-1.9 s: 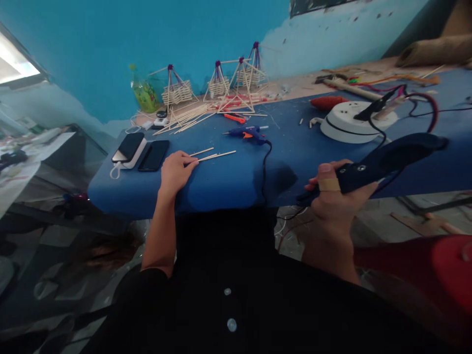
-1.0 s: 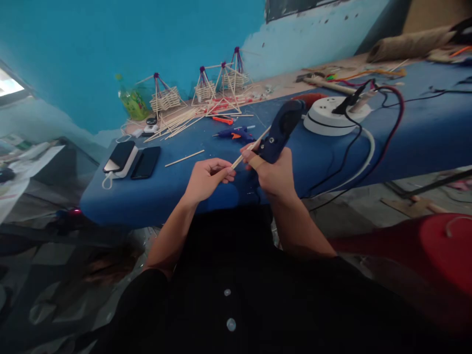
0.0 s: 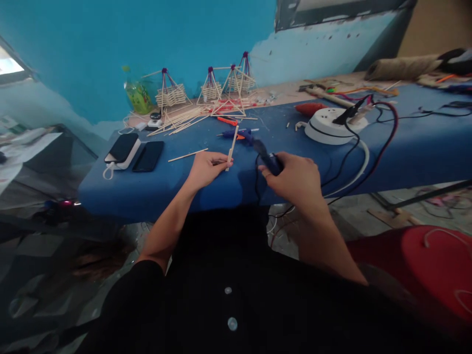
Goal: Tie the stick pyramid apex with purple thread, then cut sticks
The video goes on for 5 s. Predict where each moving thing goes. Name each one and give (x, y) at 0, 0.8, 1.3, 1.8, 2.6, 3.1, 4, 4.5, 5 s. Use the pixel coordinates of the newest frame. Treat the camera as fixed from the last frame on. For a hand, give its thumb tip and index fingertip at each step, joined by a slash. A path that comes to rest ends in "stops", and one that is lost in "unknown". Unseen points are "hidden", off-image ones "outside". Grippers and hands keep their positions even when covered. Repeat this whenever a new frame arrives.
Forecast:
dark blue cutting pliers: (267, 157) (248, 152) (263, 154) (428, 136) (313, 155) (288, 159) (241, 120) (230, 130) (232, 128)
thin wooden stick: (233, 144) (242, 142) (267, 139) hidden hidden hidden hidden hidden hidden
thin wooden stick: (187, 155) (187, 155) (187, 155) (187, 155) (187, 155) (195, 145) (230, 138) (225, 146) (226, 146)
left hand: (232, 163)/(234, 161) (232, 158)/(235, 158) (243, 156)/(248, 156) unknown
right hand: (259, 168)/(266, 166) (249, 166)/(259, 162) (259, 163)/(270, 162) (364, 126)/(361, 148) (281, 155)/(286, 166) (262, 162)/(267, 171) (229, 140)/(231, 139) (228, 147)/(226, 146) (230, 148)/(227, 146)

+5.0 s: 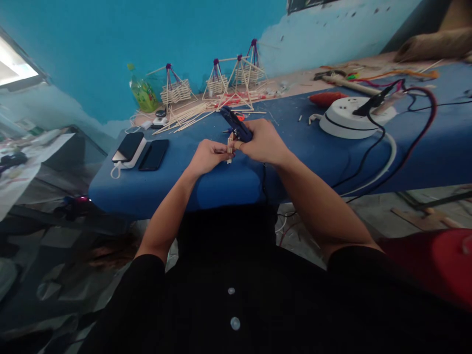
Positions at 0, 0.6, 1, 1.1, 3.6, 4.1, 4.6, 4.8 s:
dark blue cutting pliers: (237, 125) (254, 141) (246, 144) (248, 146) hidden hidden (343, 166) (341, 168)
thin wooden stick: (231, 144) (227, 136) (235, 137) (238, 136) hidden hidden hidden hidden
right hand: (235, 145)/(232, 144) (251, 155)/(263, 152) stops

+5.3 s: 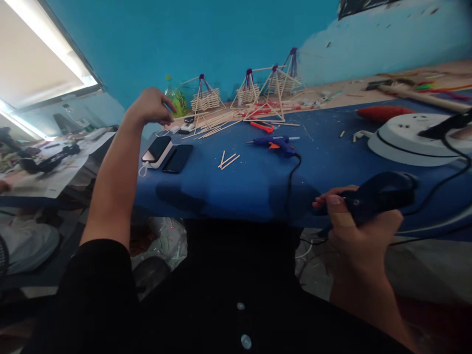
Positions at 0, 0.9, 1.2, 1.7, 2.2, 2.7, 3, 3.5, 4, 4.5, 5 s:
dark blue cutting pliers: (371, 199) (301, 206) (339, 199) (328, 192) (261, 179) (246, 165) (233, 113) (213, 103) (208, 111) (211, 112) (212, 113)
short wooden stick piece: (222, 158) (222, 158) (224, 157) (227, 155) (237, 189) (220, 176) (204, 154) (209, 158) (219, 184) hidden hidden
long wooden stick: hidden (267, 213) (299, 212) (320, 193) (268, 171) (234, 149) (204, 134) (208, 139) (203, 144) (206, 147) (207, 148)
right hand: (320, 192)/(320, 200) (268, 209)/(266, 206) (289, 201)/(295, 199) (285, 198)/(282, 204) (236, 185)/(236, 193) (219, 175)/(220, 166) (210, 139)/(218, 133) (197, 125)/(206, 124) (199, 133)/(201, 129) (200, 134)/(204, 131) (207, 133)/(207, 131)

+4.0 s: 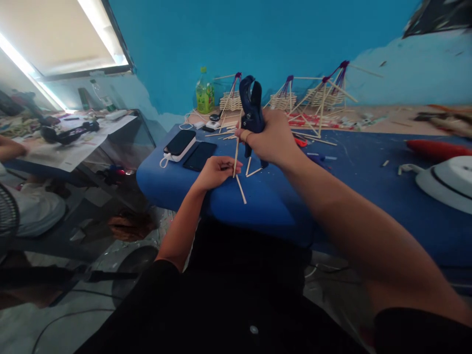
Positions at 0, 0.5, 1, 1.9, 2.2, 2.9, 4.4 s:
dark blue cutting pliers: (252, 111) (257, 113) (257, 114) (243, 116) (243, 118) (242, 115) (246, 111)
short wooden stick piece: (241, 190) hidden hidden (233, 166) (228, 171) (215, 176) (234, 166)
left hand: (237, 169)/(241, 167) (239, 246)/(248, 244) (224, 245)/(232, 248) (234, 161)/(234, 156) (225, 163)/(226, 162) (206, 183)/(211, 184) (233, 175)/(239, 163)

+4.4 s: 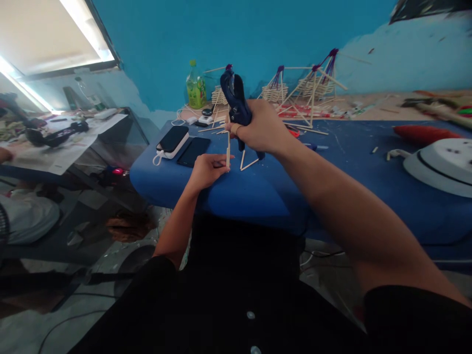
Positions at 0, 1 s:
dark blue cutting pliers: (237, 103) (242, 113)
right hand: (220, 129)/(227, 124) (230, 139)/(234, 133)

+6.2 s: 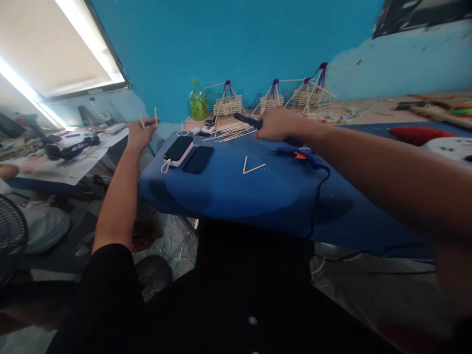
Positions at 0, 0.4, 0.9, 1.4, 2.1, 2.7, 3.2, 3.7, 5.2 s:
dark blue cutting pliers: (250, 121) (244, 87) (258, 92) (245, 112) (241, 117) (242, 120) (240, 121) (241, 122) hidden
short wooden stick piece: (142, 123) (213, 119) (229, 123) (230, 140) (234, 149) (240, 151) (240, 152) (240, 151) hidden
long wooden stick: (156, 117) (231, 129) (247, 134) (245, 142) (241, 147) (242, 146) (242, 147) (242, 146) hidden
left hand: (164, 122)/(165, 124) (231, 130)/(234, 125) (249, 132)/(245, 129) (237, 130)/(240, 132) (243, 143)/(239, 148) (245, 143)/(236, 151) (245, 147)/(238, 151) (247, 149)/(243, 145) (240, 147)/(236, 151)
right hand: (259, 134)/(261, 132) (231, 109)/(230, 109) (242, 119)/(246, 115) (246, 132)/(246, 126) (239, 137)/(239, 132) (242, 141)/(237, 134) stops

